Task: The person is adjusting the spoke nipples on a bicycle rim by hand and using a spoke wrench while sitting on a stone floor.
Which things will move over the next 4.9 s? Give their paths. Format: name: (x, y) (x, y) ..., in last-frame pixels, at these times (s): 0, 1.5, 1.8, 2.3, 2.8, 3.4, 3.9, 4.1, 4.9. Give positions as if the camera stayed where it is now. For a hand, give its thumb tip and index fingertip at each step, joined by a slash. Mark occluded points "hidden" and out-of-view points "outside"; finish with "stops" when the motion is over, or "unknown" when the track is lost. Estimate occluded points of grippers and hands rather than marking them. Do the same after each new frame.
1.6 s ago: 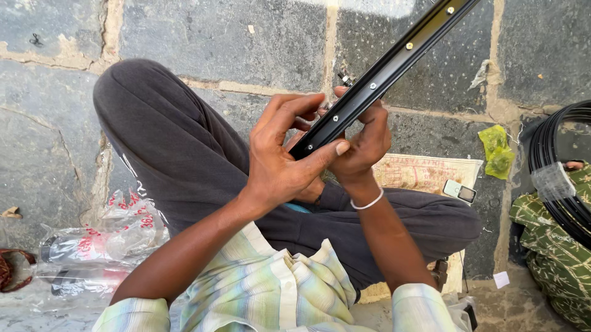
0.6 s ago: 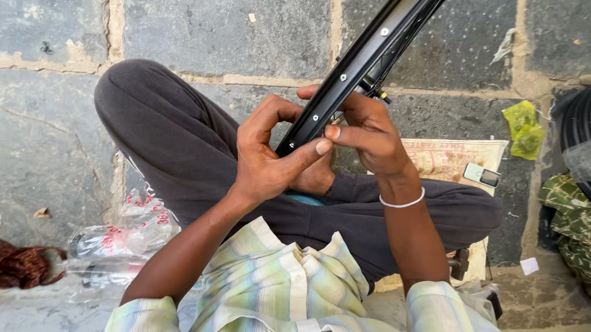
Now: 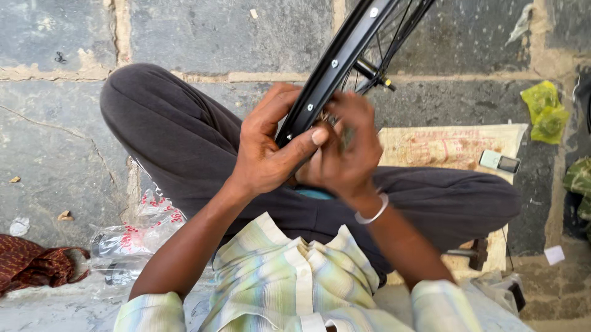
black spoked bicycle wheel: (349, 61) (336, 57) (337, 62) (340, 56) (345, 65) (343, 63) (329, 76) (350, 66) (340, 68)
small metal spoke wrench: (328, 120) hidden hidden hidden hidden hidden hidden (356, 99) hidden
left hand: (322, 135)/(316, 103) (313, 126)/(288, 71) (309, 129)/(288, 94) (316, 122)/(284, 70) (326, 127)/(305, 89) (329, 131)/(307, 93) (310, 160)/(291, 104) (321, 148)/(308, 84) (319, 146)/(311, 91)
right hand: (316, 120)/(331, 99) (314, 101)/(321, 83) (301, 125)/(281, 83) (294, 99)/(314, 86) (293, 107)/(323, 74) (318, 113)/(313, 88) (329, 89)/(326, 81) (344, 101)/(360, 78) (315, 125)/(332, 100)

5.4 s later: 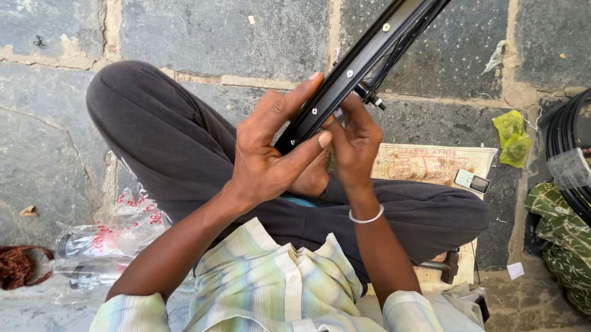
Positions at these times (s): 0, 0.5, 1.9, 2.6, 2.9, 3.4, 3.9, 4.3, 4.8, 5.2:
black spoked bicycle wheel: (356, 72) (360, 67) (342, 74) (360, 68) (374, 63) (369, 57) (369, 64) (374, 67) (354, 67) (357, 63)
small metal spoke wrench: hidden hidden hidden (385, 85) hidden hidden hidden hidden (359, 90) (355, 97)
left hand: (323, 138)/(307, 83) (326, 134)/(304, 89) (311, 150)/(304, 116) (333, 139)/(319, 75) (339, 126)/(320, 69) (340, 123)/(322, 76) (335, 136)/(318, 88) (332, 149)/(328, 103) (338, 131)/(325, 80) (335, 130)/(322, 92)
right hand: (325, 115)/(329, 93) (307, 98)/(325, 87) (311, 143)/(321, 110) (386, 111)/(391, 97) (340, 107)/(343, 71) (321, 112)/(350, 88) (324, 103)/(350, 93) (371, 79)/(386, 65) (353, 96)/(362, 80) (325, 111)/(328, 87)

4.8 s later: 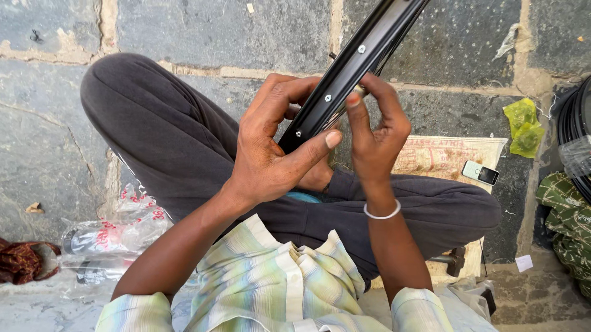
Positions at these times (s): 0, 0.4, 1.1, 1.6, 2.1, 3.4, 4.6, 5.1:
black spoked bicycle wheel: (351, 70) (355, 65) (362, 71) (361, 69) (358, 67) (368, 79) (356, 78) (361, 70)
small metal spoke wrench: (358, 91) (355, 98) (347, 112) hidden hidden (354, 105) hidden hidden
left hand: (335, 137)/(322, 84) (333, 135)/(319, 96) (328, 144)/(315, 80) (331, 140)/(311, 104) (331, 136)/(314, 86) (355, 129)/(335, 94) (323, 155)/(302, 99) (340, 129)/(324, 77)
right hand: (353, 97)/(362, 80) (323, 114)/(325, 90) (343, 116)/(361, 95) (328, 126)/(313, 91) (322, 118)/(342, 98) (327, 102)/(353, 83) (340, 90)/(352, 85) (339, 107)/(346, 85)

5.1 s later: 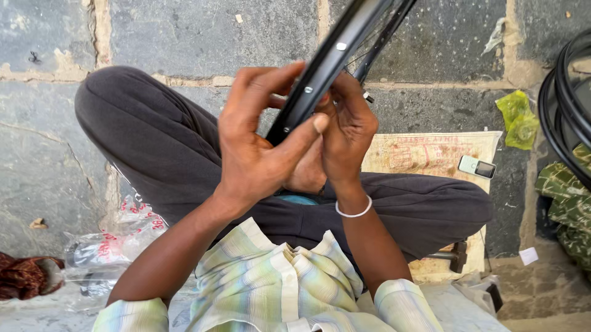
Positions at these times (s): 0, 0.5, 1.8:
right hand: (322, 102)/(327, 80) (292, 88)/(319, 74) (331, 92)/(334, 81)

